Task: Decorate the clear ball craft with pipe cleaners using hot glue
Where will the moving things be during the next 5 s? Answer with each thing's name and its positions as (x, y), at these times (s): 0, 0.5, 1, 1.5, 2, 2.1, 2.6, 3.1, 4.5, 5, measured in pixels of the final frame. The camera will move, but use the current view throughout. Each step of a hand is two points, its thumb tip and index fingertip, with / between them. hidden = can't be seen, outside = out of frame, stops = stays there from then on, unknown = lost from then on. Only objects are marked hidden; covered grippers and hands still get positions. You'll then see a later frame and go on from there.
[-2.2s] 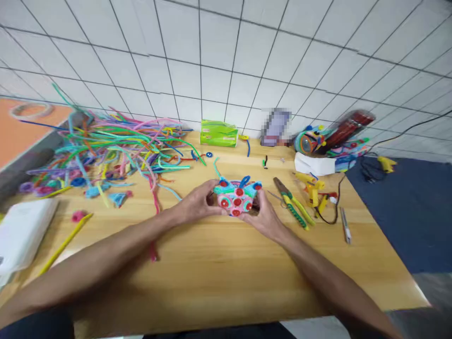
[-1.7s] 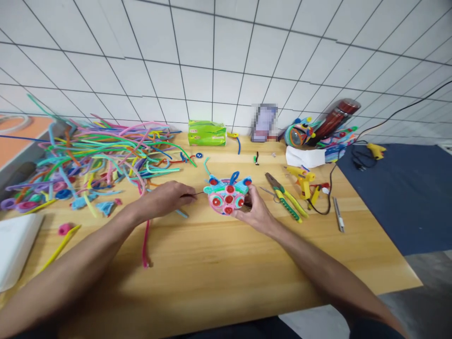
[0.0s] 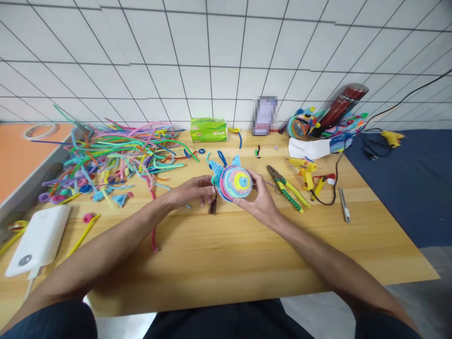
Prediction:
colorful pipe cleaner ball craft: (233, 183) (227, 185) (221, 182) stops
yellow hot glue gun: (307, 170) (307, 170) (309, 168) (323, 142) (270, 177) (269, 177) (263, 180) stops
left hand: (220, 191)/(219, 188) (232, 202)/(231, 174) (222, 198)/(222, 171) (224, 194)/(226, 168) (224, 195)/(222, 169) (224, 196)/(223, 170) (224, 195)/(226, 177) (225, 195)/(228, 177) (226, 197)/(227, 177) (224, 196)/(225, 174)
right hand: (231, 199)/(243, 171) (236, 190)/(238, 179) (301, 172)/(312, 169) (308, 151)/(303, 150) (261, 191)/(264, 193) (260, 192)/(261, 193) (257, 192)/(257, 193) (257, 192)/(259, 195) (255, 191)/(260, 195) (256, 190)/(260, 192)

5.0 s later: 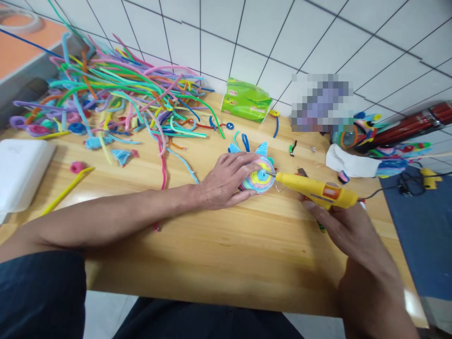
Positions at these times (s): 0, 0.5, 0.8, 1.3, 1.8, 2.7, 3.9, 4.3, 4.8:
colorful pipe cleaner ball craft: (258, 174) (258, 174) (258, 174) (258, 174) (258, 174) (255, 173) (249, 173) stops
yellow hot glue gun: (324, 192) (322, 193) (322, 193) (323, 192) (325, 193) outside (400, 205) (405, 211) (405, 211)
small red tassel: hidden hidden hidden hidden hidden (351, 200) (351, 200) (363, 197) (382, 193)
right hand: (303, 201)/(300, 202) (302, 202)/(304, 208) (302, 201)/(302, 207) (302, 200)/(302, 203) (303, 202)/(305, 211) outside (390, 211)/(403, 209) (346, 197)/(341, 196) (381, 185)/(383, 182)

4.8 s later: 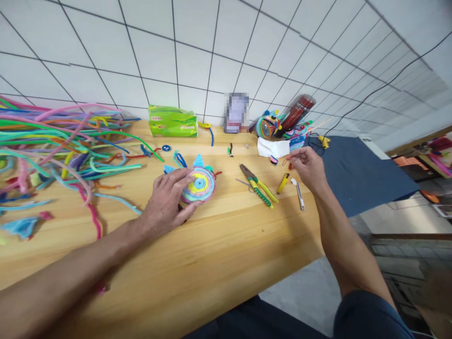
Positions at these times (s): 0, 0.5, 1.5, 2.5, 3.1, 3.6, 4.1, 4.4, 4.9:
small red tassel: (290, 165) (240, 205) (195, 237) (209, 248) (210, 248) (210, 248) (211, 238) (200, 243) (203, 220)
left hand: (197, 199)/(197, 179) (201, 209)/(199, 188) (208, 223)/(205, 234) (204, 218)/(204, 221) (214, 223)/(209, 215) (221, 236)/(215, 242) (211, 226)/(203, 234) (207, 229)/(201, 236) (204, 223)/(200, 231)
right hand: (289, 159)/(290, 156) (238, 189)/(244, 198) (235, 226)/(240, 208) (202, 217)/(206, 220) (211, 212)/(216, 213) (214, 211)/(219, 214) (217, 223)/(213, 231) (214, 224)/(212, 232) (212, 220)/(207, 230)

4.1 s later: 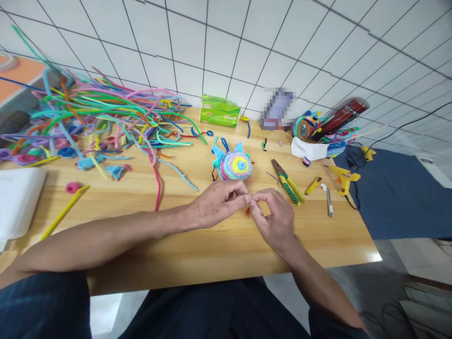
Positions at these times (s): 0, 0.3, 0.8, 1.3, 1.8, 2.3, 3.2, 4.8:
small red tassel: (248, 210) (238, 212) (242, 195) (245, 181) (242, 185) (242, 185) (240, 186) (239, 190)
left hand: (252, 199)/(242, 205) (247, 201)/(240, 206) (245, 196)/(240, 202) (235, 177)/(241, 165) (238, 181)/(242, 169) (239, 181)/(241, 170) (238, 180)/(241, 170) (233, 178)/(240, 172)
right hand: (254, 199)/(251, 205) (251, 200)/(249, 206) (250, 196)/(247, 202) (252, 167)/(249, 170) (251, 170)/(249, 173) (249, 169)/(249, 173) (249, 166)/(248, 168) (247, 161)/(246, 171)

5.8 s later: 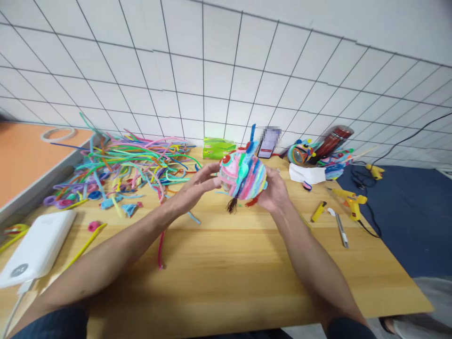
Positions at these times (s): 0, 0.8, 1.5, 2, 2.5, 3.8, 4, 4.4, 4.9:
colorful pipe cleaner ball craft: (242, 175) (248, 150) (260, 160) (252, 165) (246, 162) (246, 152) (246, 154) (250, 156) (243, 166)
small red tassel: (251, 202) hidden hidden hidden hidden (236, 171) (238, 172) (240, 172) hidden
left hand: (222, 180)/(228, 166) (257, 177)/(232, 136) (244, 172)/(234, 141) (248, 189)/(244, 160) (236, 181)/(233, 153) (222, 182)/(221, 182) (222, 182)/(220, 182) (221, 182)/(220, 183) (217, 177)/(215, 179)
right hand: (259, 162)/(245, 169) (279, 162)/(265, 147) (272, 166)/(263, 153) (271, 139)/(269, 131) (253, 131)/(256, 134) (249, 123)/(253, 125) (251, 125)/(254, 125) (254, 127)/(256, 129) (250, 140)/(247, 145)

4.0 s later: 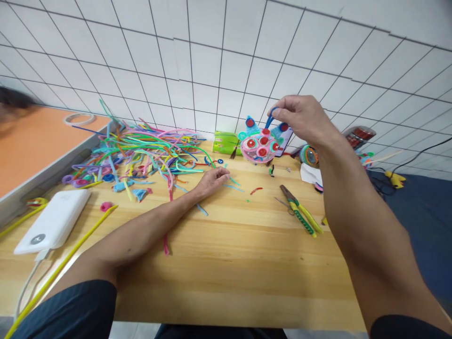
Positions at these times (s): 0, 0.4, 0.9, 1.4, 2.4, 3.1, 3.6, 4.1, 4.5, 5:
colorful pipe cleaner ball craft: (259, 147) (264, 149) (255, 159) (253, 160) (256, 159) (246, 175) (245, 171) (247, 154) (243, 162) (244, 154)
left hand: (231, 176)/(229, 177) (230, 176)/(229, 177) (226, 171)/(224, 173) (227, 171)/(223, 176) (224, 155)/(221, 163) (233, 166)/(227, 174) (232, 167)/(227, 175) (229, 166)/(226, 174) (231, 170)/(227, 177) (232, 174)/(228, 181)
right hand: (268, 117)/(270, 117) (270, 118)/(272, 122) (265, 132)/(262, 137) (264, 131)/(258, 138) (266, 134)/(261, 138) (255, 156)/(251, 159) (256, 151)/(251, 154) (258, 136)/(253, 138) (254, 141)/(249, 143) (251, 134)/(246, 133)

